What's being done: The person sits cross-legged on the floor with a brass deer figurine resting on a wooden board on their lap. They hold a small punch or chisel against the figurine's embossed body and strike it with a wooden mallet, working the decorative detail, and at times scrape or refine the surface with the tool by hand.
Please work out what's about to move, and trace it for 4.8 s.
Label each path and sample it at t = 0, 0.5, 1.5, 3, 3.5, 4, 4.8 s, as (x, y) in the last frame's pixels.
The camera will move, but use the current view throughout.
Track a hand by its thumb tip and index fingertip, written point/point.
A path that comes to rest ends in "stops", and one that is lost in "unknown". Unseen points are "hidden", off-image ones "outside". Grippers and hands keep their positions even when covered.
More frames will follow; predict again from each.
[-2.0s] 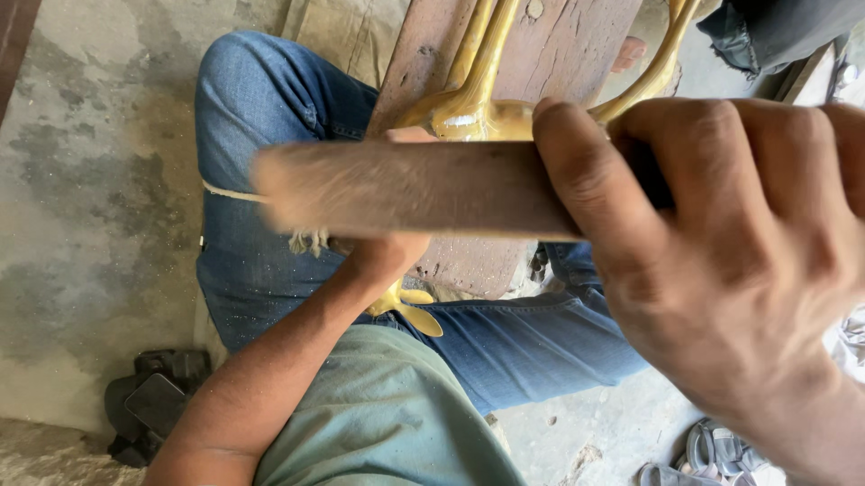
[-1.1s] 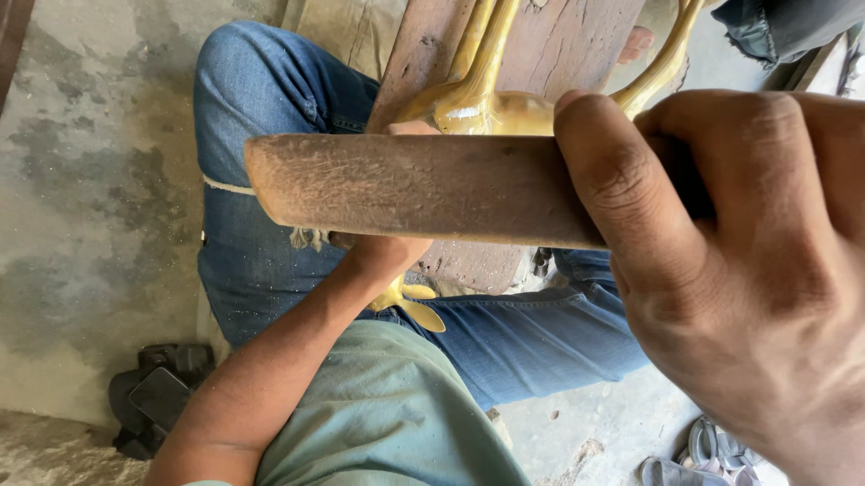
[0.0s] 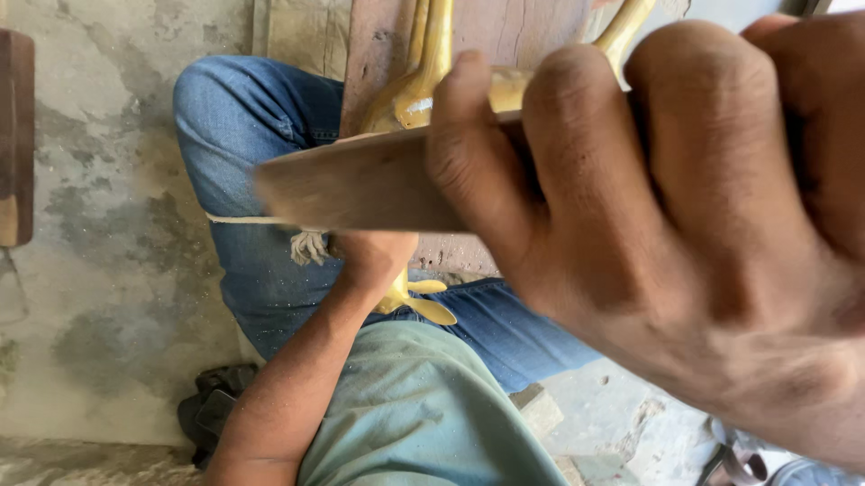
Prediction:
flat wooden mallet stick: (412, 178) (393, 193) (566, 62) (483, 142) (528, 136) (507, 131) (535, 131)
left hand: (426, 169)/(395, 150) (416, 189)/(404, 166) (419, 137)/(387, 118) (422, 163)/(403, 154) (423, 164)/(412, 150) stops
right hand: (534, 143)/(476, 78) (553, 124)/(491, 66) (674, 138)/(707, 20) (704, 141)/(627, 27) (688, 152)/(640, 44) (709, 147)/(655, 29) (723, 163)/(673, 31)

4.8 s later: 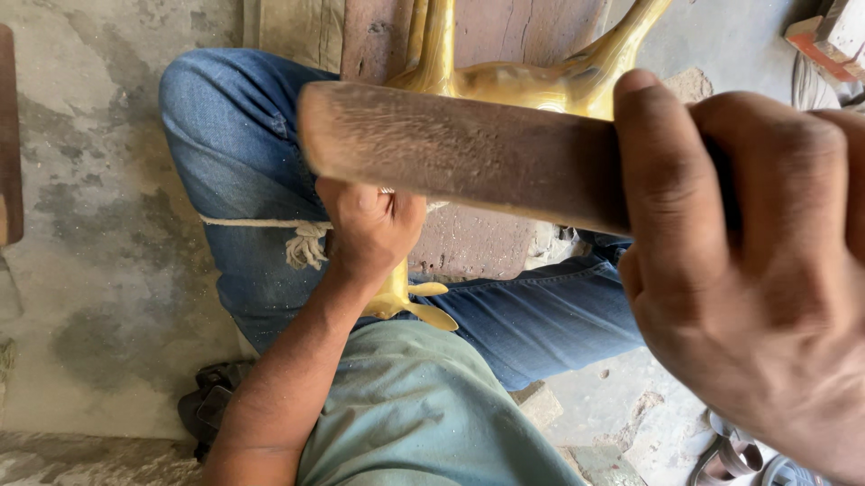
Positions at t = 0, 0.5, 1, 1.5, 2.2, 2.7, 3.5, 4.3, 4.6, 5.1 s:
flat wooden mallet stick: (520, 159) (507, 164) (490, 127) (684, 110) (755, 270) (731, 223) (568, 94) (582, 96) (554, 83) (550, 126)
small engraving chisel: hidden hidden hidden (286, 122) (286, 159) (397, 103) hidden hidden hidden hidden
left hand: (418, 174)/(410, 157) (423, 185)/(412, 162) (426, 152)/(414, 144) (337, 127)/(305, 122) (322, 166)/(295, 147) (427, 123)/(404, 84) (434, 143)/(415, 123) (427, 142)/(413, 120) (436, 141)/(419, 132) (433, 159)/(419, 141)
right hand: (698, 193)/(649, 79) (698, 171)/(687, 44) (713, 152)/(656, 32) (778, 203)/(789, 115) (682, 300)/(709, 268) (668, 275)/(698, 251) (706, 125)/(695, 31) (755, 172)/(734, 54) (749, 173)/(710, 64) (719, 152)/(674, 65)

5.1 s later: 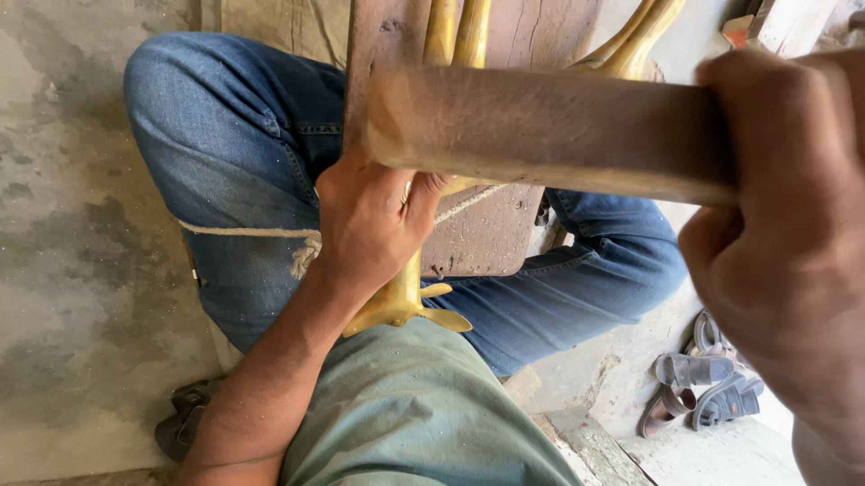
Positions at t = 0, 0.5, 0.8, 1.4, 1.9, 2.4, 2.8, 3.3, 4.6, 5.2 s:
flat wooden mallet stick: (588, 132) (569, 82) (586, 114) (571, 76) (570, 88) (550, 57) (562, 92) (549, 96) (547, 115) (539, 117)
left hand: (456, 162)/(441, 142) (454, 151)/(438, 135) (453, 154)/(435, 140) (447, 147)/(433, 130) (449, 150)/(433, 135) (450, 140)/(435, 119) (456, 145)/(439, 129) (441, 153)/(429, 143) (432, 156)/(412, 171) (442, 156)/(422, 152)
right hand: (749, 162)/(727, 84) (748, 158)/(743, 50) (740, 151)/(727, 53) (750, 151)/(737, 73) (756, 139)/(725, 55) (756, 142)/(727, 39) (731, 117)/(702, 37) (747, 147)/(731, 55) (731, 145)/(723, 46) (713, 147)/(683, 52)

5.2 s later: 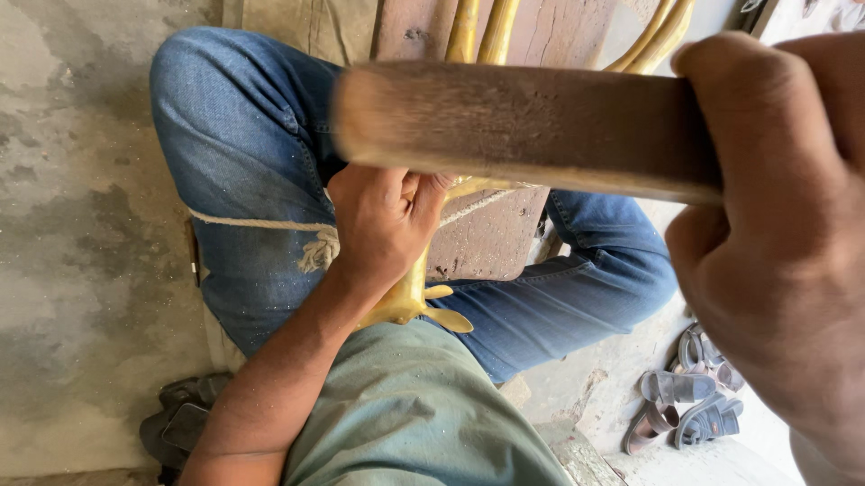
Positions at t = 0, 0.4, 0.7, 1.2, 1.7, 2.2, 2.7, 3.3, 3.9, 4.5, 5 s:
flat wooden mallet stick: (561, 128) (549, 141) (539, 152) (538, 138) (531, 153) (508, 143) (483, 175) (468, 166) (460, 169) (481, 164) (581, 246)
left hand: (456, 162)/(437, 158) (446, 176)/(434, 164) (440, 188)/(432, 171) (443, 171)/(423, 180) (438, 177)/(430, 169) (426, 175)/(418, 165) (408, 183)/(403, 168) (397, 191)/(387, 168) (410, 205)/(396, 173) (416, 214)/(407, 180) (419, 177)/(398, 156)
right hand: (727, 166)/(708, 74) (723, 172)/(694, 95) (731, 198)/(729, 71) (706, 168)/(672, 88) (718, 175)/(666, 95) (667, 134)/(624, 42) (577, 137)/(603, 74) (600, 127)/(631, 82) (578, 140)/(594, 86) (592, 141)/(606, 76) (693, 301)/(704, 247)

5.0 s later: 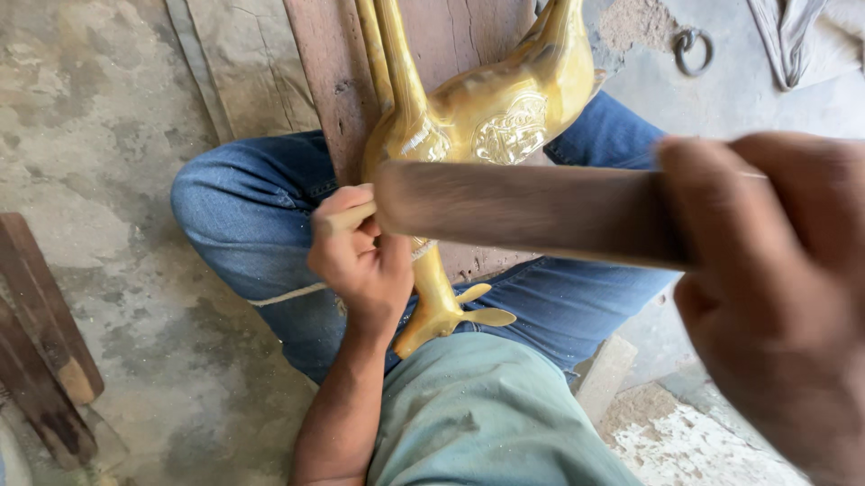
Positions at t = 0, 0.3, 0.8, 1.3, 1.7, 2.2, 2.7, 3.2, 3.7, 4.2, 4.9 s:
flat wooden mallet stick: (561, 211) (672, 227) (642, 206) (459, 100) (357, 149) (393, 140) (358, 115) (325, 139) (400, 148) (316, 162) (376, 174)
small engraving chisel: (354, 216) (294, 228) (348, 177) (382, 172) hidden hidden hidden hidden hidden hidden hidden
left hand: (394, 203)/(365, 194) (328, 220)/(302, 215) (386, 185)/(359, 167) (407, 183)/(393, 172) (413, 185)/(396, 183) (421, 184)/(405, 188) (423, 186)/(409, 182) (417, 192)/(411, 201) (427, 188)/(408, 190) (425, 202)/(414, 205) (424, 203)/(415, 200)
right hand: (709, 222)/(686, 165) (639, 282)/(670, 272) (599, 260)/(625, 247) (575, 169)/(580, 77) (566, 142)/(473, 46) (601, 140)/(509, 53) (594, 126)/(494, 60) (571, 137)/(481, 46) (568, 135)/(459, 50) (543, 146)/(449, 41) (518, 139)/(440, 62)

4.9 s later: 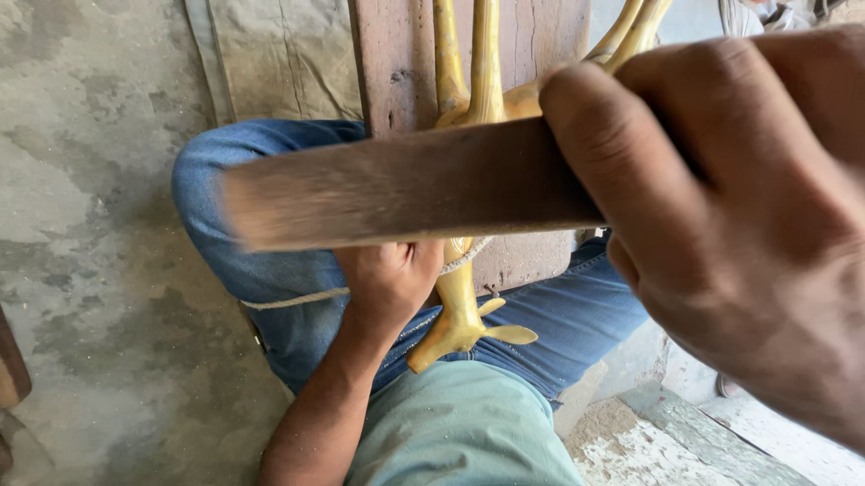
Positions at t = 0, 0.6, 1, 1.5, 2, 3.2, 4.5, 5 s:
flat wooden mallet stick: (446, 184) (461, 157) (405, 174) (393, 171) (342, 195) (391, 215) (414, 205) (383, 231)
left hand: (442, 212)/(435, 208) (449, 197)/(427, 212) (442, 209)/(430, 216) (444, 209)/(426, 198) (441, 220)/(431, 210) (436, 210)/(417, 233) (436, 228)/(421, 217) (441, 229)/(433, 220)
right hand: (607, 168)/(562, 75) (612, 130)/(552, 45) (642, 158)/(580, 69) (610, 159)/(560, 61) (608, 145)/(561, 80) (594, 161)/(547, 69) (563, 173)/(515, 100) (553, 181)/(494, 99)

